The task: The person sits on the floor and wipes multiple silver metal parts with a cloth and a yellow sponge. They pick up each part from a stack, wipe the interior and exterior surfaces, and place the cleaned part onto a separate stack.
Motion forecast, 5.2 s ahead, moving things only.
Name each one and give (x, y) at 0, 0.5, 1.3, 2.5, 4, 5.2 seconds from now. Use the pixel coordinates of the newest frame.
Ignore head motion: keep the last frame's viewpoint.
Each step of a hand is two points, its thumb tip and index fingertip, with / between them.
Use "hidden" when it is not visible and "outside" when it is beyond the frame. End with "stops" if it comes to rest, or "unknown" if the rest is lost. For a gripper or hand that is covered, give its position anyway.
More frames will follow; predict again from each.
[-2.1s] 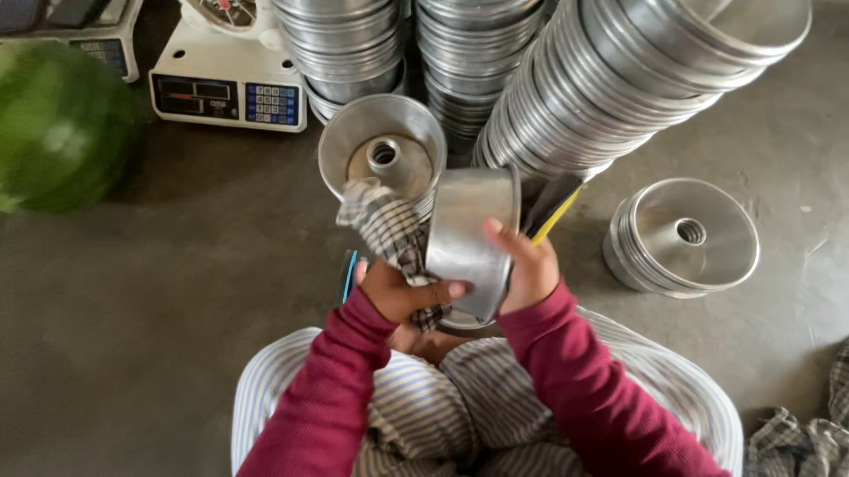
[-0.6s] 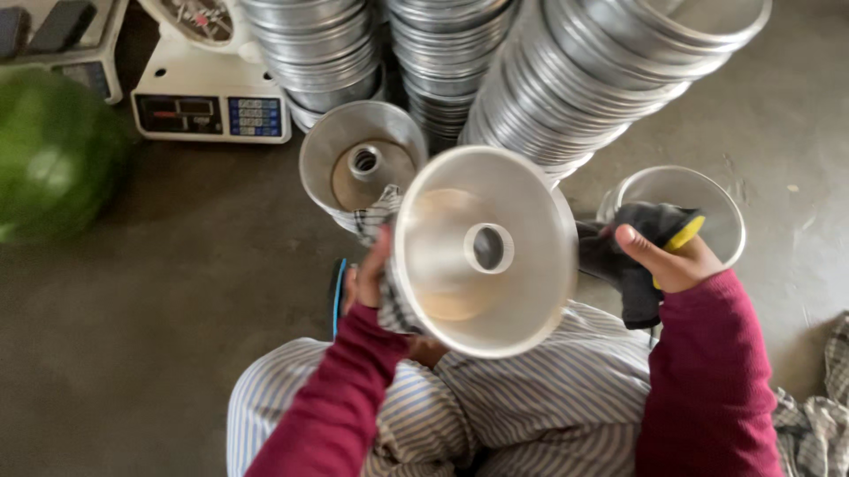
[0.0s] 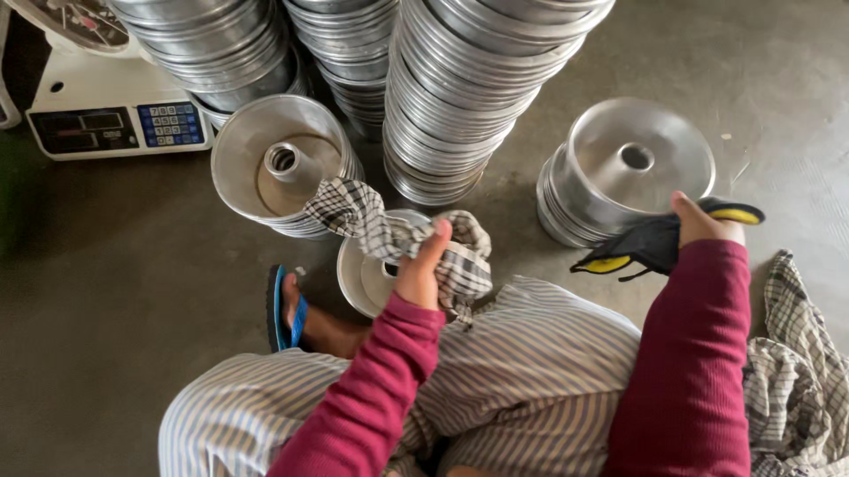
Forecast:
checkered cloth: (405, 241) outside (158, 218) (101, 217) hidden hidden
gray and yellow sponge cloth: (657, 241) (541, 196) (351, 181) (321, 142) (400, 242) (369, 195)
silver tube cake pan: (638, 162) (545, 195) stops
silver tube cake pan: (281, 159) (281, 159) (277, 175) (230, 153) (317, 167) (297, 251)
left hand: (439, 228)/(447, 231) outside (214, 201)/(201, 204) (166, 208)/(152, 202) unknown
right hand: (678, 197)/(684, 211) (569, 152)/(555, 149) (332, 166)/(352, 148) (292, 144)/(312, 121) (378, 204)/(378, 184) (324, 258)/(327, 212)

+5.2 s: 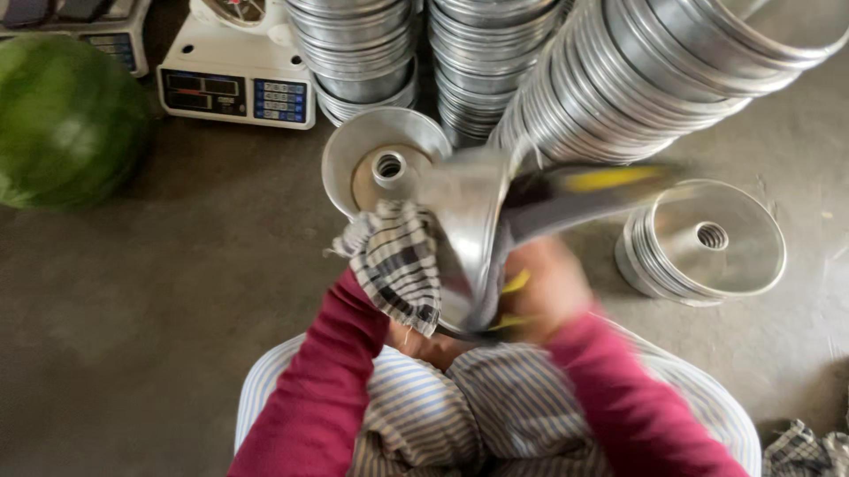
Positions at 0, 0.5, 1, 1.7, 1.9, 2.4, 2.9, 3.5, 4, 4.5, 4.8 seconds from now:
gray and yellow sponge cloth: (564, 199) (576, 212) (562, 269) (536, 197) hidden hidden hidden (534, 255) (487, 305) (574, 283) (534, 305)
silver tube cake pan: (467, 238) (502, 285) (514, 292) (567, 287) (556, 273) (544, 269) (557, 292) (461, 284) (474, 289) (505, 288) (473, 291)
right hand: (501, 251)/(507, 207) (454, 251)/(451, 228) (466, 275)/(471, 235) (480, 279)/(495, 224) (481, 292)/(492, 220) (496, 256)/(504, 205) (490, 273)/(494, 231) (398, 311)/(402, 239) (437, 299)/(428, 256) (443, 275)/(441, 238) (426, 289)/(429, 245)

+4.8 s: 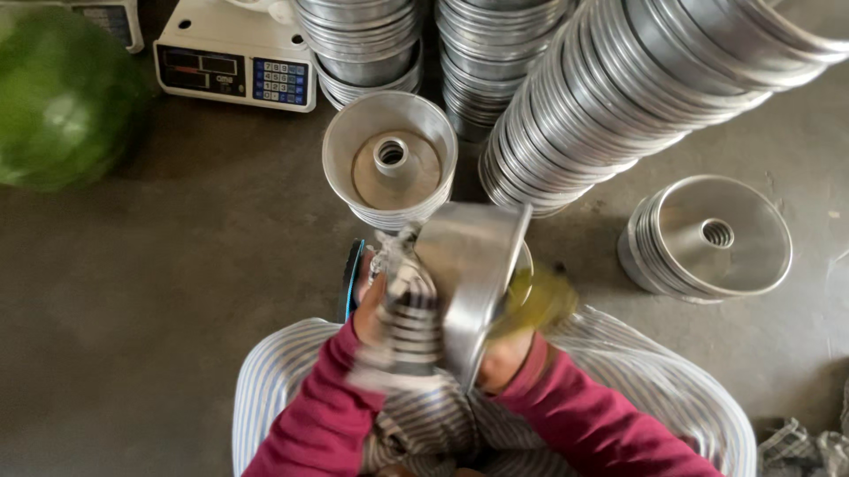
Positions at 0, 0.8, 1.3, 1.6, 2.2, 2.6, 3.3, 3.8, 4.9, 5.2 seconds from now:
checkered cloth: hidden hidden (416, 320) (387, 304) (389, 293) (400, 289) (614, 298) (209, 217) (304, 162) (310, 171)
gray and yellow sponge cloth: (533, 299) (550, 241) (504, 318) (513, 344) (525, 318) (536, 296) (733, 232) (655, 218) (464, 192) (459, 186)
silver tube cake pan: (471, 285) (477, 290) (471, 284) (455, 268) (450, 260) (502, 274) (755, 211) (713, 222) stops
silver tube cake pan: (390, 152) (390, 152) (390, 152) (390, 152) (390, 152) (390, 152) (390, 152) (390, 152) (362, 139) (357, 121)
right hand: (423, 282)/(426, 237) (407, 310)/(403, 264) (447, 283)/(438, 248) (508, 261)/(492, 245) (439, 326)/(445, 251) (542, 370)/(531, 325) (702, 261)/(748, 243) (679, 160)/(693, 124) (448, 140)/(456, 122) (457, 127)/(472, 105)

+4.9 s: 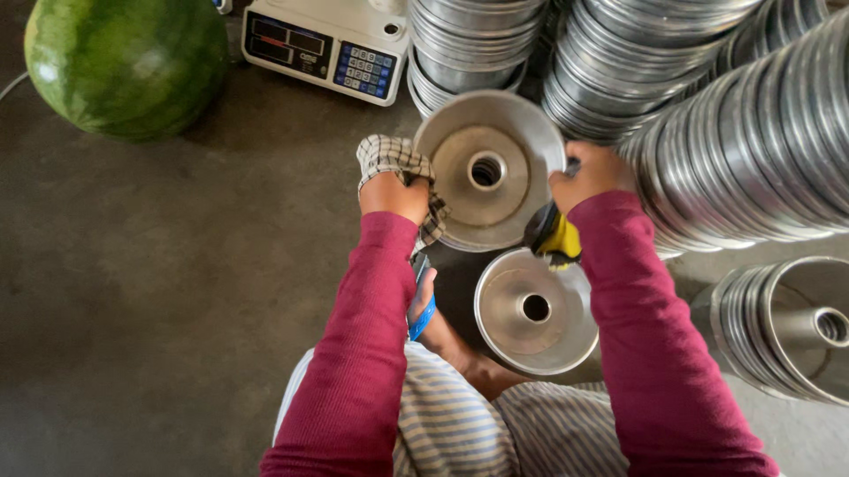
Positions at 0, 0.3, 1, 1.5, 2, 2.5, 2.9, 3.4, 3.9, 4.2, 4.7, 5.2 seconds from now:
checkered cloth: (395, 170) (401, 181) (404, 201) (471, 268) (458, 267) (500, 293) (554, 337) (557, 330) (541, 319) (563, 326) (540, 313) (533, 336)
gray and yellow sponge cloth: (554, 231) (568, 233) (563, 249) (651, 344) (740, 338) (834, 369) hidden hidden hidden hidden hidden hidden
silver tube cake pan: (487, 168) (507, 157) (518, 172) (601, 228) (579, 217) (622, 297) (729, 402) (715, 381) (677, 371) (705, 388) (674, 378) (646, 383)
left hand: (420, 174)/(412, 162) (390, 153)/(395, 157) (396, 195)/(402, 178) (509, 251)/(521, 185) (504, 283)/(517, 231) (533, 308)/(549, 262) (592, 387)/(604, 337) (585, 416)/(597, 363) (580, 395)/(591, 359) (583, 430)/(595, 370) (589, 428)/(591, 374) (560, 407)/(566, 387)
right hand: (551, 173)/(562, 155) (583, 169)/(607, 148) (593, 191)/(615, 197) (662, 263)/(646, 234) outside/(818, 295) (616, 347)/(631, 290) (619, 353)/(650, 290) (621, 333)/(644, 283) (590, 352)/(605, 299) (621, 342)/(631, 292) (613, 340)/(621, 294) (599, 356)/(601, 310)

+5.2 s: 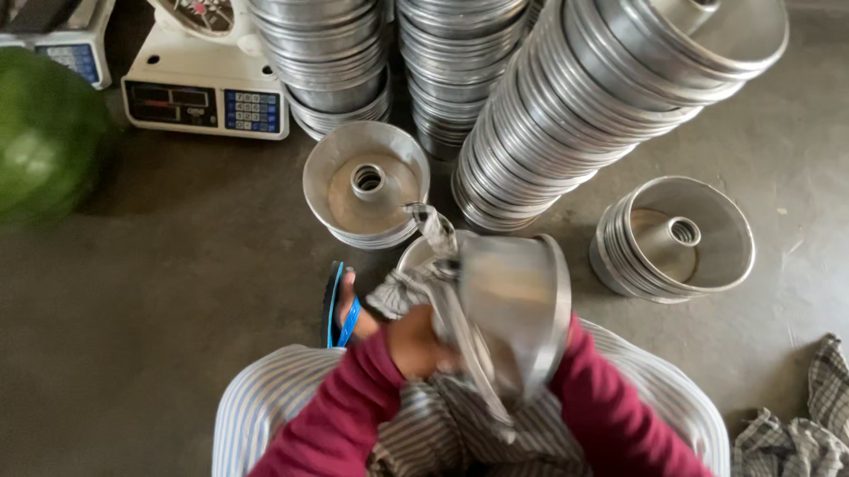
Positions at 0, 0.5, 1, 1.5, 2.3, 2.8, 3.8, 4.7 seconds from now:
checkered cloth: (438, 302) (450, 325) (366, 295) (394, 305) (409, 302) (578, 294) (226, 218) (281, 193)
gray and yellow sponge cloth: hidden hidden (605, 316) (487, 210) (502, 304) (730, 228) (521, 214) (442, 186)
silver tube cake pan: (512, 311) (490, 291) (440, 250) (441, 267) (483, 270) (705, 189) (693, 226) (693, 226)
silver tube cake pan: (366, 179) (366, 179) (366, 179) (366, 179) (366, 179) (366, 179) (366, 179) (313, 164)
left hand: (468, 357)/(476, 340) (447, 291)/(461, 265) (355, 258)/(379, 246) (402, 274)/(412, 257) (386, 252)/(423, 239) (579, 255)/(594, 257) (225, 183)/(225, 176) (320, 185)/(306, 190)
right hand: (475, 300)/(469, 261) (465, 286)/(460, 251) (648, 253)/(602, 233) (481, 269)/(467, 235) (508, 375)/(483, 334) (683, 266)/(701, 258) (569, 184)/(548, 172) (426, 153)/(442, 144)

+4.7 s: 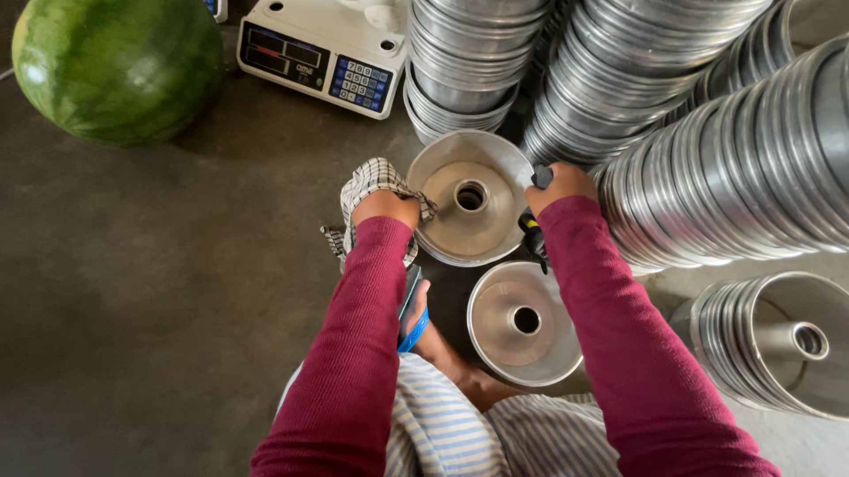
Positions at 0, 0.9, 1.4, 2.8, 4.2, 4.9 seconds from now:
checkered cloth: (371, 192) (379, 194) (380, 174) (331, 172) (520, 348) (524, 345)
gray and yellow sponge cloth: (535, 225) (527, 249) (516, 235) (549, 191) (643, 380) hidden
silver tube cake pan: (470, 195) (465, 186) (465, 176) (465, 190) (611, 373) (678, 414)
left hand: (414, 194)/(397, 195) (415, 207)/(400, 201) (416, 195)/(400, 196) (322, 182)/(316, 163) (533, 364)/(558, 342) (538, 420)/(563, 394)
right hand: (529, 187)/(547, 182) (520, 201)/(540, 201) (531, 186)/(542, 178) (534, 219)/(553, 213) (576, 333)/(582, 305) (583, 370)/(601, 317)

